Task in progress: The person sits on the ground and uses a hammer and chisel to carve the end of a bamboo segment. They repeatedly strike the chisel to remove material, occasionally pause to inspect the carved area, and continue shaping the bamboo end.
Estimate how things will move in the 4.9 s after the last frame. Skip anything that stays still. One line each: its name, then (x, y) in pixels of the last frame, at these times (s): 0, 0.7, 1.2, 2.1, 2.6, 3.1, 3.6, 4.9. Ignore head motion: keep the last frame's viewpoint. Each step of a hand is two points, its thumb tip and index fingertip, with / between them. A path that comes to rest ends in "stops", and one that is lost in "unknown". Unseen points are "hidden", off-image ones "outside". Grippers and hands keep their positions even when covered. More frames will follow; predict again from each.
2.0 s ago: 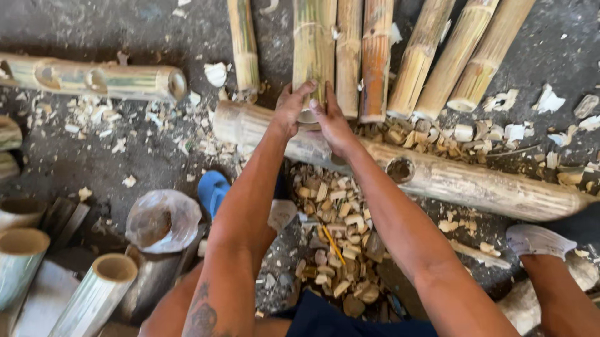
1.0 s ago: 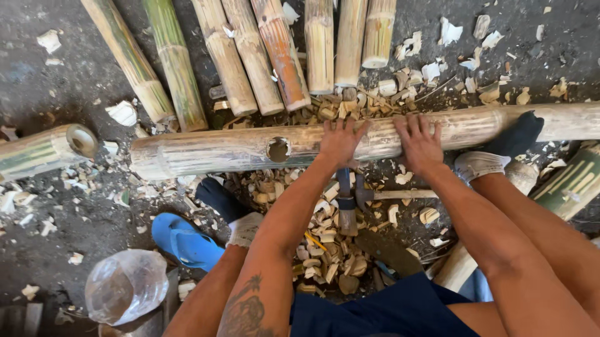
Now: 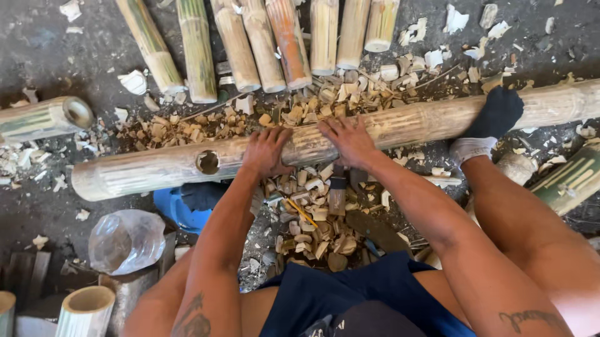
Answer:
long bamboo pole with round holes: (342, 138) (329, 145) (329, 137) (328, 139) (328, 139) (331, 131) stops
pale tan bamboo segment: (235, 39) (235, 39) (235, 39) (235, 39) (235, 39) (215, 39) (236, 99) (380, 100)
yellow pencil: (302, 213) (302, 213) (313, 205) (361, 152) (328, 136) (320, 130) (313, 116) (342, 147)
left hand: (293, 172)/(290, 129) (290, 176)/(290, 134) (289, 169)/(293, 121) (289, 169)/(292, 120) (297, 154)/(292, 119) (247, 84)/(219, 81) (287, 131)/(264, 133) (362, 136)/(322, 63)
right hand: (335, 169)/(318, 125) (298, 224)/(304, 218) (314, 212)/(313, 208) (340, 149)/(342, 146) (311, 127)/(307, 123) (305, 119)/(299, 113) (288, 115)/(286, 125) (330, 143)/(328, 124)

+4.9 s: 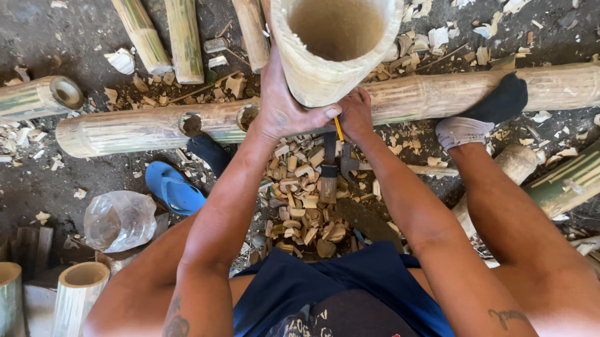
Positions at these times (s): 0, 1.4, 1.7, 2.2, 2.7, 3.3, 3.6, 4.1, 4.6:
pale tan bamboo segment: (328, 61) (334, 67) (325, 73) (336, 66) (332, 67) (332, 69) (326, 67) (332, 90) (331, 93)
yellow pencil: (338, 126) (340, 135) (340, 136) (341, 137) (339, 133) (339, 132) (356, 131) (311, 163) (327, 149)
left hand: (339, 109)/(299, 29) (345, 127)/(303, 37) (352, 124)/(302, 48) (360, 118)/(317, 42) (346, 110)/(306, 41) (346, 110)/(308, 42) (343, 107)/(303, 35) (344, 121)/(306, 48) (348, 124)/(312, 53)
right hand: (327, 122)/(325, 102) (323, 112)/(329, 93) (324, 115)/(327, 97) (329, 112)/(331, 95) (329, 113)/(328, 93) (329, 110)/(328, 96) (338, 127)/(338, 120) (307, 159)/(307, 146) (319, 143)/(316, 142)

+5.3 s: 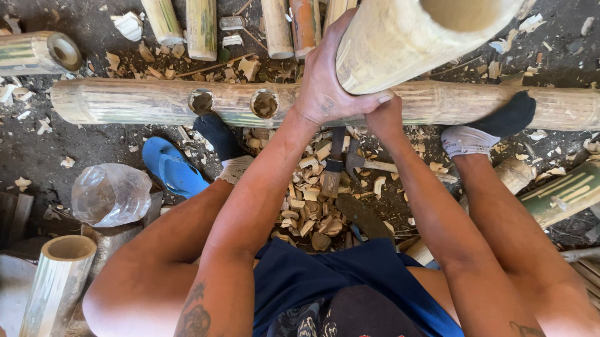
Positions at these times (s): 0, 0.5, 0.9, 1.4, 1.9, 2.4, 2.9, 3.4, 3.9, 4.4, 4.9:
pale tan bamboo segment: (389, 47) (383, 18) outside outside outside (266, 5) outside (240, 13) stops
yellow pencil: (320, 87) (304, 49) (310, 24) (337, 61) (363, 97) (307, 164) (319, 158) stops
wooden-handled chisel: (334, 167) (334, 167) (334, 167) (334, 167) (334, 167) (334, 167) (334, 167) (334, 167) (333, 160) (312, 97) (286, 78)
claw hammer with wooden handle: (389, 168) (389, 168) (389, 168) (389, 168) (389, 168) (389, 168) (389, 168) (389, 168) (401, 181) (398, 149) (381, 143)
left hand: (387, 97)/(358, 10) (382, 91)/(358, 2) (386, 70)/outside (374, 27)/outside (352, 42)/outside (286, 45)/(273, 41) (265, 23)/(242, 40) (308, 88)/(312, 80) (322, 180)/(341, 180) (333, 96)/(325, 81) (287, 60)/(281, 54)
right hand: (364, 98)/(362, 96) (346, 40)/(347, 30) (326, 35)/(323, 23) (340, 68)/(337, 64) (358, 86)/(356, 99) (297, 145)/(306, 137) (299, 104)/(300, 113) (332, 124)/(334, 130) (374, 175)/(374, 162) (381, 127)/(383, 117) (368, 123)/(376, 114)

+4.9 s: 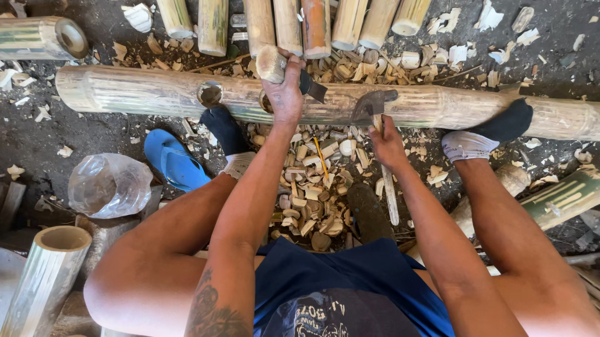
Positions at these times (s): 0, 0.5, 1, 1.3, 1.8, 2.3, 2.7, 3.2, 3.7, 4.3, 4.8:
wooden-handled chisel: (292, 78) (301, 75) (309, 67) (296, 89) (284, 86) (281, 84) (291, 81) (281, 82) (288, 81) (305, 51) (367, 51)
claw hammer with wooden handle: (382, 145) (384, 146) (417, 73) (340, 41) (181, 46) (63, 48) outside outside (322, 102) (375, 158) (420, 158)
left hand: (294, 61)/(288, 55) (315, 64)/(311, 56) (327, 60)/(321, 50) (318, 73)/(308, 62) (309, 72)/(303, 65) (288, 73)/(294, 59) (307, 65)/(299, 59) (300, 70)/(288, 55) (292, 66)/(283, 57) (315, 17)/(315, 20) (391, 56)/(379, 16)
right hand: (369, 126)/(377, 118) (373, 125)/(379, 110) (405, 80)/(414, 68) (374, 76)/(381, 57) (288, 64)/(295, 42) (234, 52)/outside (247, 29)/(252, 8) (230, 51)/(242, 33) (342, 119)/(348, 104) (357, 149)/(366, 152) (399, 144)/(400, 150)

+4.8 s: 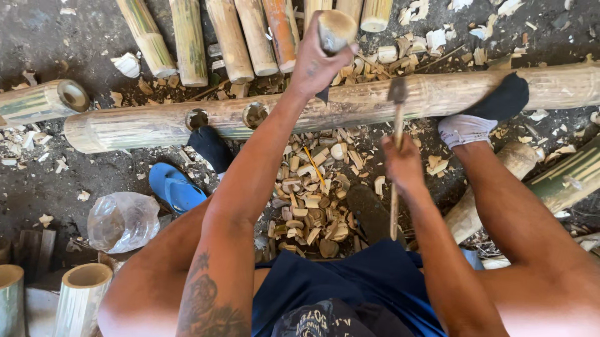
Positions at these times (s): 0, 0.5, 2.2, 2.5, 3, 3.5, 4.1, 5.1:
wooden-handled chisel: (330, 51) (386, 79) (383, 81) (383, 88) (356, 131) (305, 53) (273, 78) (280, 98)
claw hammer with wooden handle: (397, 145) (559, 122) (411, 130) outside (410, 137) (388, 152) (386, 151) (273, 100)
left hand: (357, 51)/(340, 16) (394, 95)/(399, 64) (389, 105)/(398, 79) (385, 108)/(391, 86) (365, 144)/(379, 121) (318, 43)/(292, 22) (276, 63)/(267, 58) (298, 89)/(285, 80)
right hand: (386, 136)/(389, 141) (512, 105)/(508, 109) (446, 119)/(450, 109) (595, 103)/outside (403, 141)/(404, 137) (378, 153)/(379, 151) (375, 157)/(376, 154) (298, 106)/(286, 85)

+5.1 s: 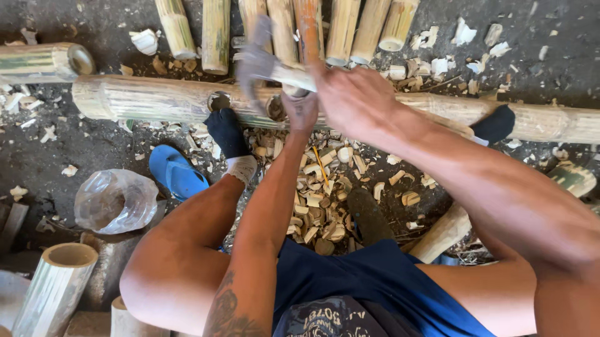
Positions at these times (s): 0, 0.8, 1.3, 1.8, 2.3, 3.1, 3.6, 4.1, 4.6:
wooden-handled chisel: (298, 90) (297, 84) (295, 80) (305, 88) (303, 88) (360, 41) (364, 43) (386, 75) (397, 90)
claw hammer with wooden handle: (314, 82) (300, 69) (302, 75) (327, 85) (381, 121) (381, 138) (379, 142) (558, 151) (553, 120)
left hand: (318, 83)/(306, 74) (316, 77)/(310, 72) (313, 75)/(311, 67) (318, 80)/(311, 69) (312, 75)/(308, 73) (376, 41)/(368, 31) (388, 46)/(376, 12) (399, 94)/(403, 55) (402, 109)/(413, 77)
right hand: (338, 91)/(328, 71) (308, 68)/(308, 48) (300, 63)/(302, 40) (333, 90)/(327, 67) (380, 131)/(382, 121) (372, 136)/(373, 132) (371, 139)/(371, 136) (572, 133)/(555, 142) (549, 125)/(536, 121)

